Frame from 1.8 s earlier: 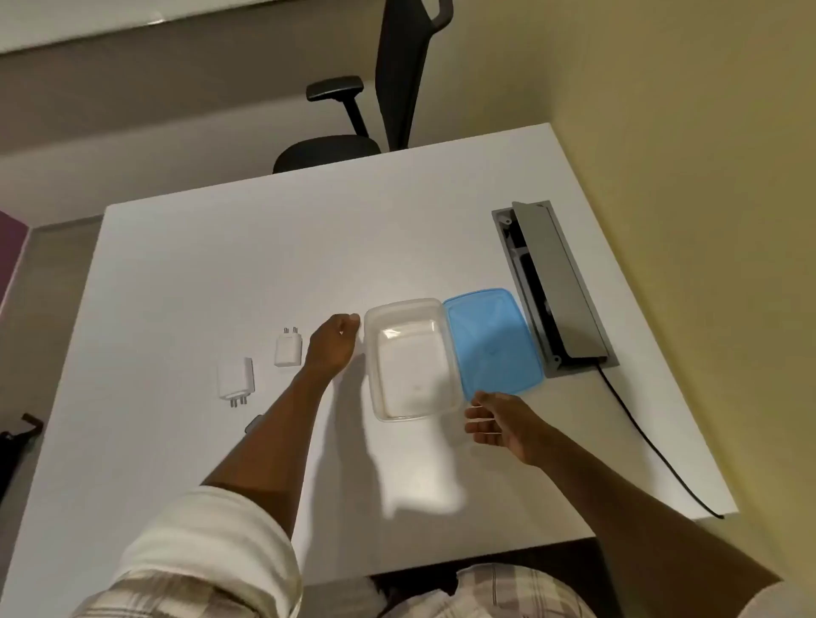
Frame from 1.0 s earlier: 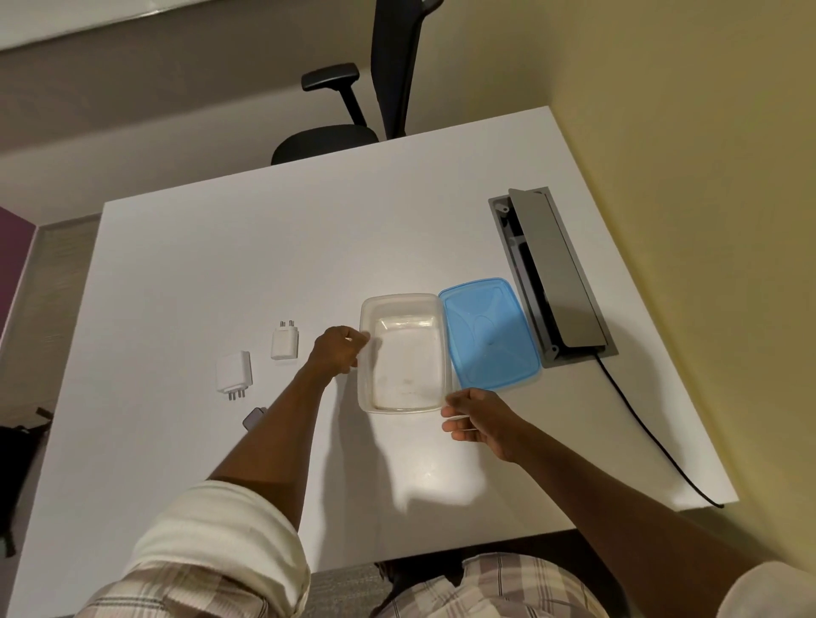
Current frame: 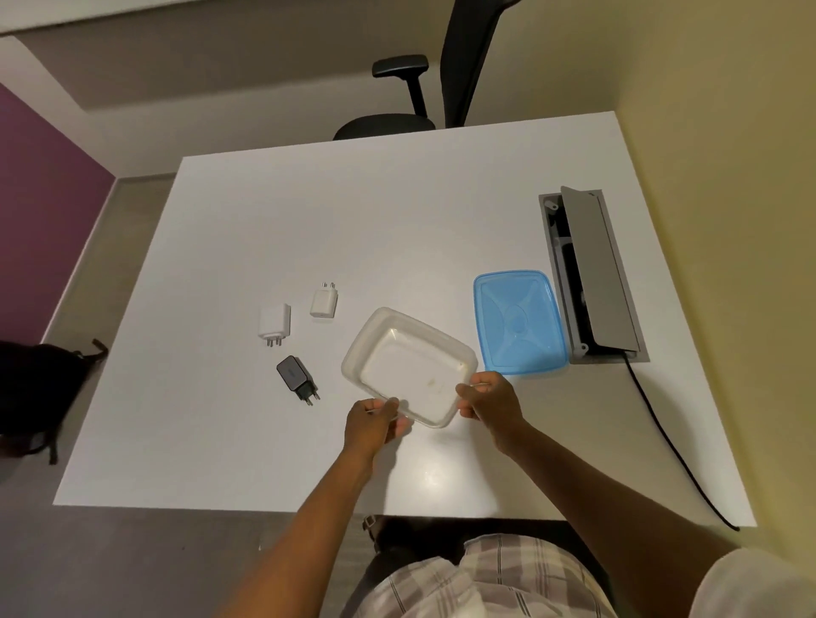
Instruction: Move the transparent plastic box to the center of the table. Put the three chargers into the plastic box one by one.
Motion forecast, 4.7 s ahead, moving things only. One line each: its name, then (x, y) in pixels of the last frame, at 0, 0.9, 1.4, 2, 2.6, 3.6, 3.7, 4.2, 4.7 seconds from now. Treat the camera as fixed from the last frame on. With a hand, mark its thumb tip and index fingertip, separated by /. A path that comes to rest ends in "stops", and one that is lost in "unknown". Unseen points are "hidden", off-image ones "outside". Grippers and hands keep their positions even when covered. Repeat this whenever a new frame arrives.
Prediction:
black and gray charger: (297, 378) (297, 378) (297, 378) (297, 378) (292, 382) (326, 361) (346, 357) (378, 360) (379, 361)
left hand: (396, 403)/(395, 414) (363, 407)/(356, 390) (315, 457)/(311, 450) (291, 410)/(267, 391) stops
right hand: (459, 391)/(469, 392) (490, 355)/(492, 343) (416, 375)/(404, 377) (300, 408)/(293, 408) (301, 378)/(292, 357) (313, 377)/(332, 345) (337, 373)/(353, 343) (369, 378)/(387, 356) (370, 376)/(385, 355)

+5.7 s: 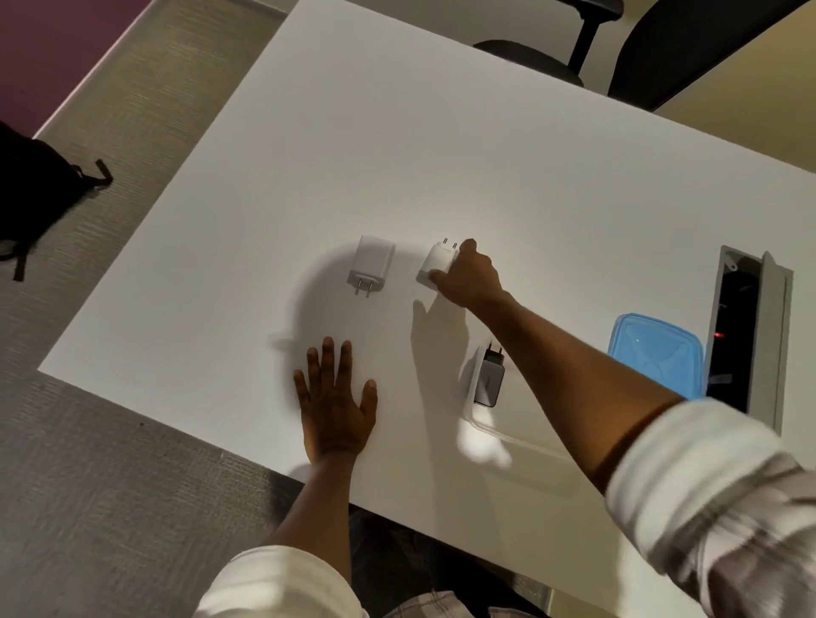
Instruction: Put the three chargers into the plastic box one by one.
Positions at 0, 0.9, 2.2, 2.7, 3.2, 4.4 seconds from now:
small white charger: (437, 264) (405, 307) (514, 385) stops
large white charger: (371, 262) (371, 262) (371, 262) (371, 262) (369, 260) (382, 332)
right hand: (429, 273)/(460, 253) (401, 326)/(413, 285) (497, 404)/(521, 368) (514, 374)/(518, 358) (387, 284)/(361, 262) (375, 352)/(389, 297)

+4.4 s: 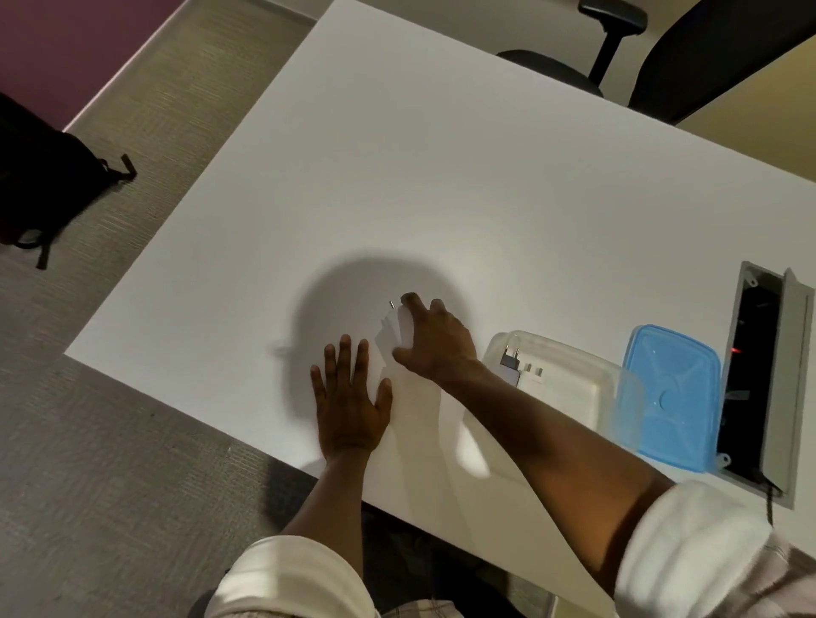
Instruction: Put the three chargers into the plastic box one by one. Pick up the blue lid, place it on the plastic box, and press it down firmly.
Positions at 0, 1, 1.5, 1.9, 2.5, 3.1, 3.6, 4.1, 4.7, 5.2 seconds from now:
blue plastic lid: (668, 399) (668, 399) (668, 399) (668, 399) (668, 399) (668, 399) (668, 399) (666, 399) (719, 388) (754, 378)
large white charger: (399, 333) (584, 406) (563, 404) stops
left hand: (384, 379)/(359, 343) (456, 379)/(445, 334) (454, 378)/(444, 331) (456, 379)/(444, 332) (454, 359)/(447, 344) (613, 330)/(618, 335) (687, 347)/(682, 346) (672, 358)/(649, 333) (723, 328)/(706, 314) (742, 317)/(736, 308)
right hand: (392, 351)/(408, 298) (558, 417)/(609, 386) (540, 418)/(583, 385) (539, 415)/(580, 384) (639, 424)/(651, 410) (728, 487)/(718, 480) (721, 507)/(710, 505) (729, 481)/(712, 476) (777, 470)/(759, 465) outside/(789, 465)

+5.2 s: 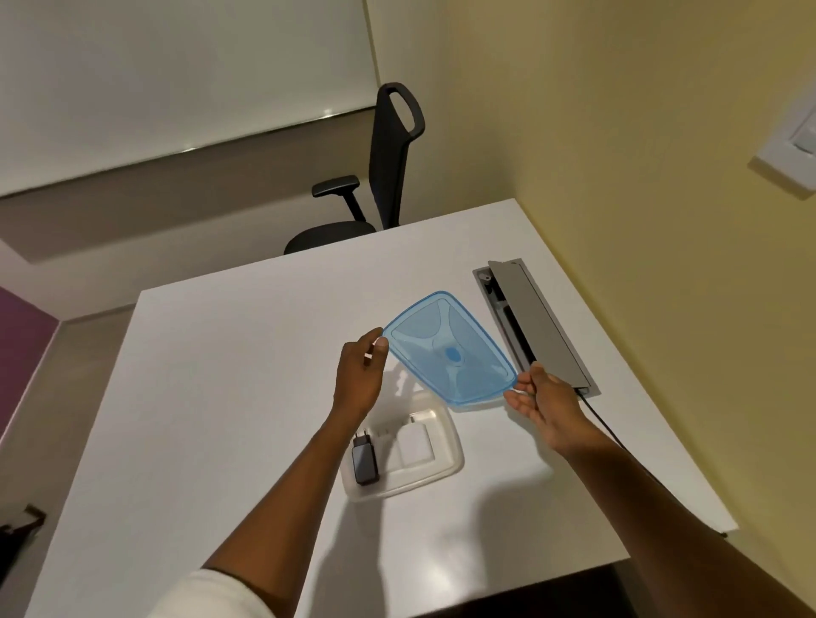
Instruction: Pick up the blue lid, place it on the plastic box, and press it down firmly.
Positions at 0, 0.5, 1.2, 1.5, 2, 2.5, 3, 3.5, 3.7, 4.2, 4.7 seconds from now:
blue plastic lid: (450, 350) (417, 392) (392, 443) (396, 442) stops
left hand: (381, 338)/(391, 331) (331, 385)/(346, 377) (347, 455)/(326, 423) (354, 451)/(334, 421) (348, 454)/(330, 423) (346, 455)/(340, 445) (345, 454)/(338, 470) (345, 451)/(336, 467) (335, 436)/(338, 452) (342, 420)/(342, 429) (343, 421)/(338, 430)
right hand: (531, 365)/(515, 380) (486, 396)/(489, 398) (453, 459)/(456, 440) (454, 457)/(456, 444) (456, 453)/(458, 444) (459, 453)/(459, 458) (459, 453)/(457, 459) (456, 445)/(460, 458) (454, 421)/(462, 436) (426, 385)/(428, 394) (428, 389)/(434, 395)

